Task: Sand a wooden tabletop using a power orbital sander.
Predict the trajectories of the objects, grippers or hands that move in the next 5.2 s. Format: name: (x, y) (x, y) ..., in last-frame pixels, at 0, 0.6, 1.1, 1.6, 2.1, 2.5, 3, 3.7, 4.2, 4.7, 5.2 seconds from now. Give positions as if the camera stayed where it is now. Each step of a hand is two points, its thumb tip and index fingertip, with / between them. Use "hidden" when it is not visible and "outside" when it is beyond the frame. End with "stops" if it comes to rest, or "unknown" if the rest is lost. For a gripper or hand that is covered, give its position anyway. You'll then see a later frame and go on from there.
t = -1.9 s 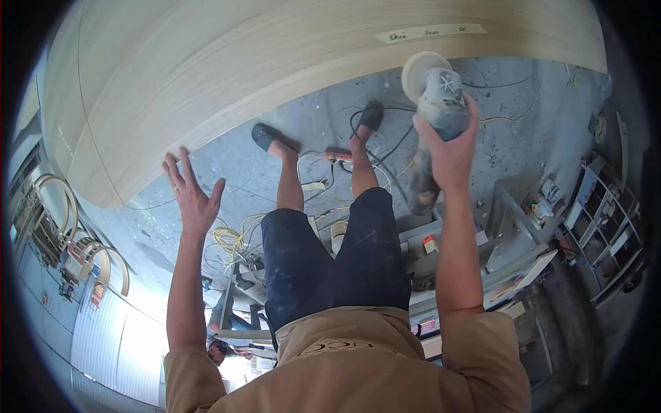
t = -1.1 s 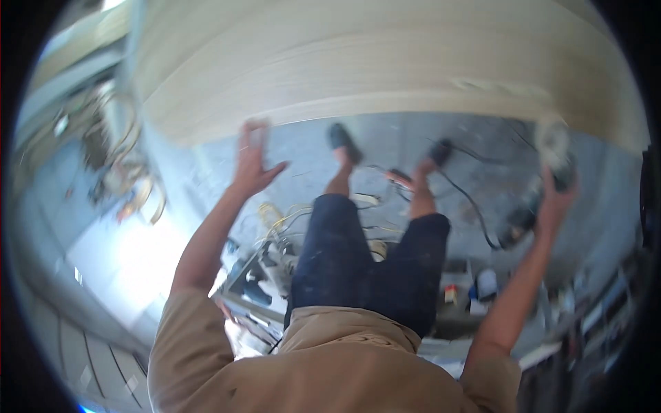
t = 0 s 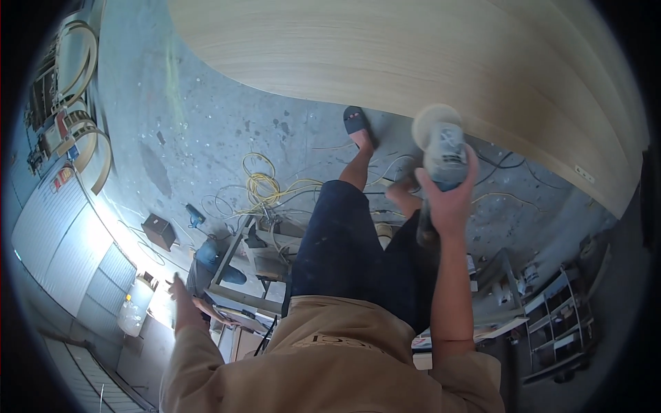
handheld power sander with round disc: (444, 160) (474, 162) (384, 146) (492, 174) (468, 161) (502, 173) (521, 183) (532, 189) (441, 153) (274, 121) (373, 154)
left hand: (171, 260)/(174, 267) (216, 101)/(182, 94) (288, 10)/outside (281, 10)/outside (266, 12)/outside (259, 7)/outside unknown
right hand: (422, 173)/(465, 146) (454, 170)/(492, 156) (364, 171)/(408, 134) (473, 182)/(506, 170) (449, 178)/(486, 160) (486, 183)/(514, 173) (508, 184)/(531, 184) (526, 183)/(540, 186) (417, 164)/(459, 154) (255, 145)/(302, 120) (346, 149)/(398, 154)

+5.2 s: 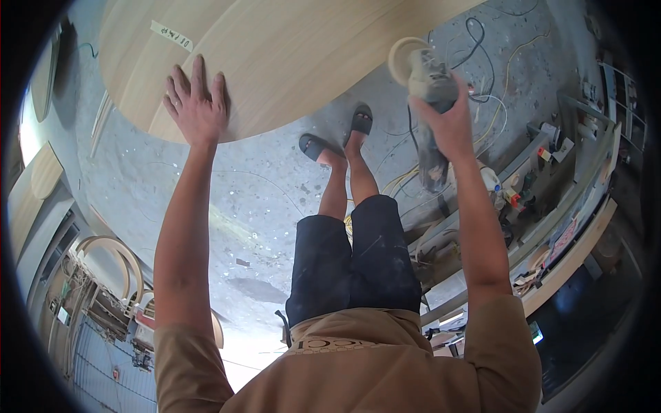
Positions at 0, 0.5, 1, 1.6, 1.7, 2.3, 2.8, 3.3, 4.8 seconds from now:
handheld power sander with round disc: (432, 88) (354, 123) (357, 124) (474, 57) (473, 56) (482, 42) (467, 113) (329, 231) (273, 165)
right hand: (412, 101)/(445, 72) (346, 155)/(373, 107) (349, 156)/(378, 108) (455, 56)/(477, 44) (456, 58)/(477, 48) (470, 49)/(488, 34) (468, 117)/(483, 108) (310, 248)/(353, 223) (251, 188)/(297, 152)

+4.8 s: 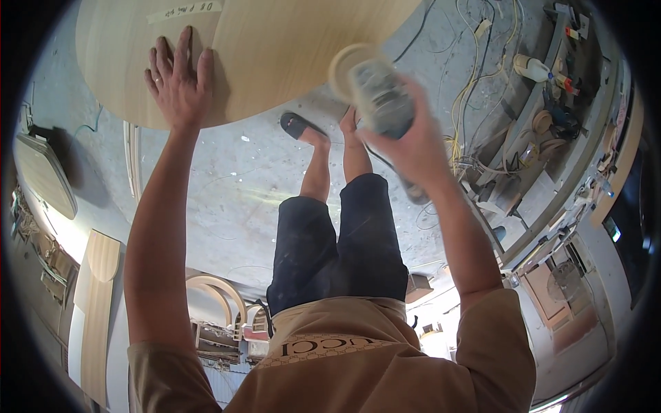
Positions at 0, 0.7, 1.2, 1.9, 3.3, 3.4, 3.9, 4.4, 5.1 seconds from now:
handheld power sander with round disc: (380, 98) (462, 23) (416, 58) (435, 46) (375, 100) (384, 93) (377, 119) (224, 169) (307, 146)
left hand: (210, 52)/(188, 28) (201, 61)/(180, 37) (196, 69)/(176, 45) (196, 68)/(177, 43) (201, 63)/(183, 38) (200, 64)/(181, 39) (216, 58)/(197, 30) (144, 51)/(133, 26) (136, 53)/(127, 29)
right hand: (364, 133)/(398, 75) (447, 44)/(472, 10) (419, 95)/(431, 36) (423, 76)/(448, 29) (366, 137)/(393, 78) (374, 129)/(403, 73) (350, 138)/(401, 103) (209, 195)/(246, 155) (281, 164)/(332, 130)

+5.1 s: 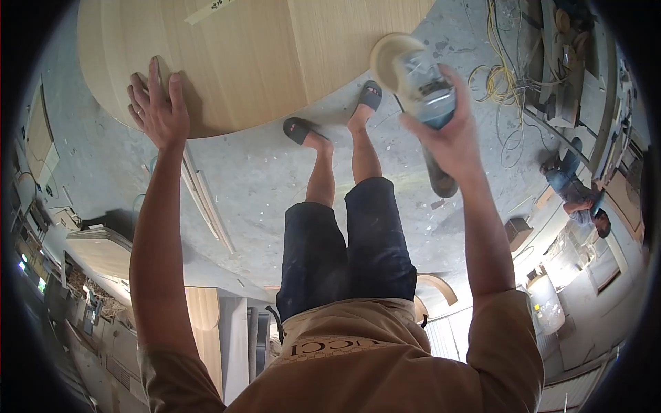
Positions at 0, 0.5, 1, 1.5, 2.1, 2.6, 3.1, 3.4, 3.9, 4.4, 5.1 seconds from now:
handheld power sander with round disc: (426, 91) (364, 125) (463, 59) (472, 48) (353, 136) (242, 168) (350, 151) (276, 160) (344, 137) (413, 102) (380, 194)
left hand: (178, 75)/(154, 59) (173, 79)/(150, 63) (171, 83)/(149, 66) (172, 84)/(150, 68) (188, 75)/(161, 57) (171, 77)/(161, 48) (169, 77)/(159, 47) (164, 80)/(154, 49) (160, 82)/(150, 52) stops
right hand: (407, 118)/(441, 69) (366, 153)/(389, 94) (440, 80)/(469, 42) (453, 65)/(478, 30) (332, 164)/(377, 112) (234, 196)/(263, 148) (316, 164)/(372, 133) (269, 187)/(308, 141) (317, 165)/(361, 131) (387, 121)/(428, 96) (411, 189)/(376, 164)

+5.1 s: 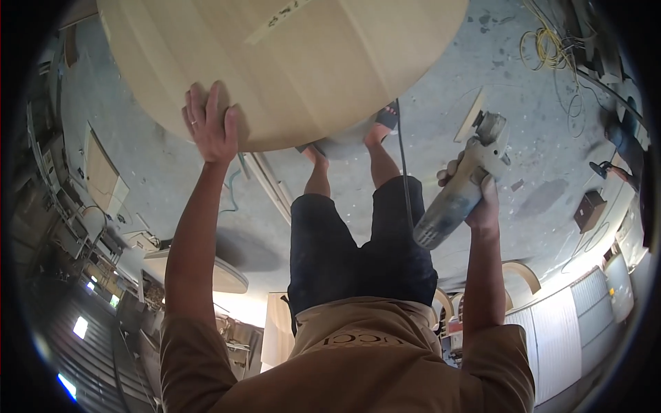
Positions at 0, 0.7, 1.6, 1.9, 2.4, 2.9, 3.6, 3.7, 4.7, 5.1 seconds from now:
handheld power sander with round disc: (465, 178) (319, 204) (327, 182) (333, 180) (383, 164) (486, 250) (583, 283) (602, 283) hidden hidden
black power cord: (403, 165) (403, 165) (403, 165) (403, 165) (403, 165) (403, 165) (403, 165) (403, 165) (535, 85) hidden
left hand: (235, 108)/(215, 84) (200, 89)/(185, 66) (196, 87)/(181, 64) (196, 86)/(180, 64) (193, 86)/(178, 64) (278, 151)/(264, 114) (547, 329)/(561, 288) (574, 331)/(592, 286) unknown
right hand: (492, 168)/(457, 150) (299, 219)/(316, 206) (304, 198)/(326, 189) (307, 195)/(327, 187) (356, 183)/(373, 176) (481, 255)/(476, 235) (594, 316)/(598, 237) (599, 327)/(612, 217) unknown

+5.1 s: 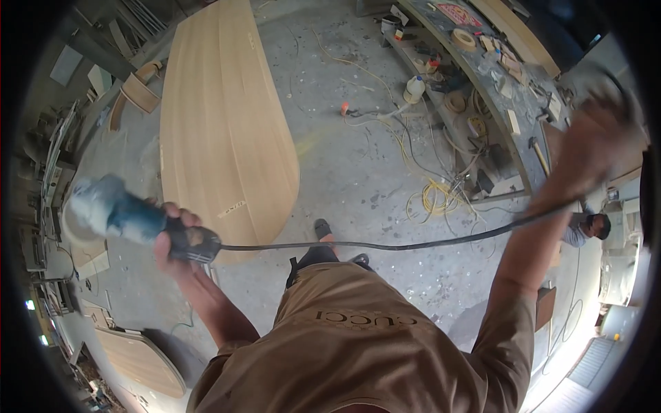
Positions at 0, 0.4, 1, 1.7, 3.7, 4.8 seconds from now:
handheld power sander with round disc: (136, 219) (188, 186) (225, 179) (102, 177) (336, 143) (337, 174)
black power cord: (413, 246) hidden hidden (313, 279) (409, 193) (382, 192)
orange power strip: (349, 110) (328, 142) stops
left hand: (161, 241)/(153, 198) (215, 213)/(215, 177) (236, 232)/(263, 185) (119, 199)/(133, 168) (348, 153)/(341, 148) (349, 171)/(342, 176)

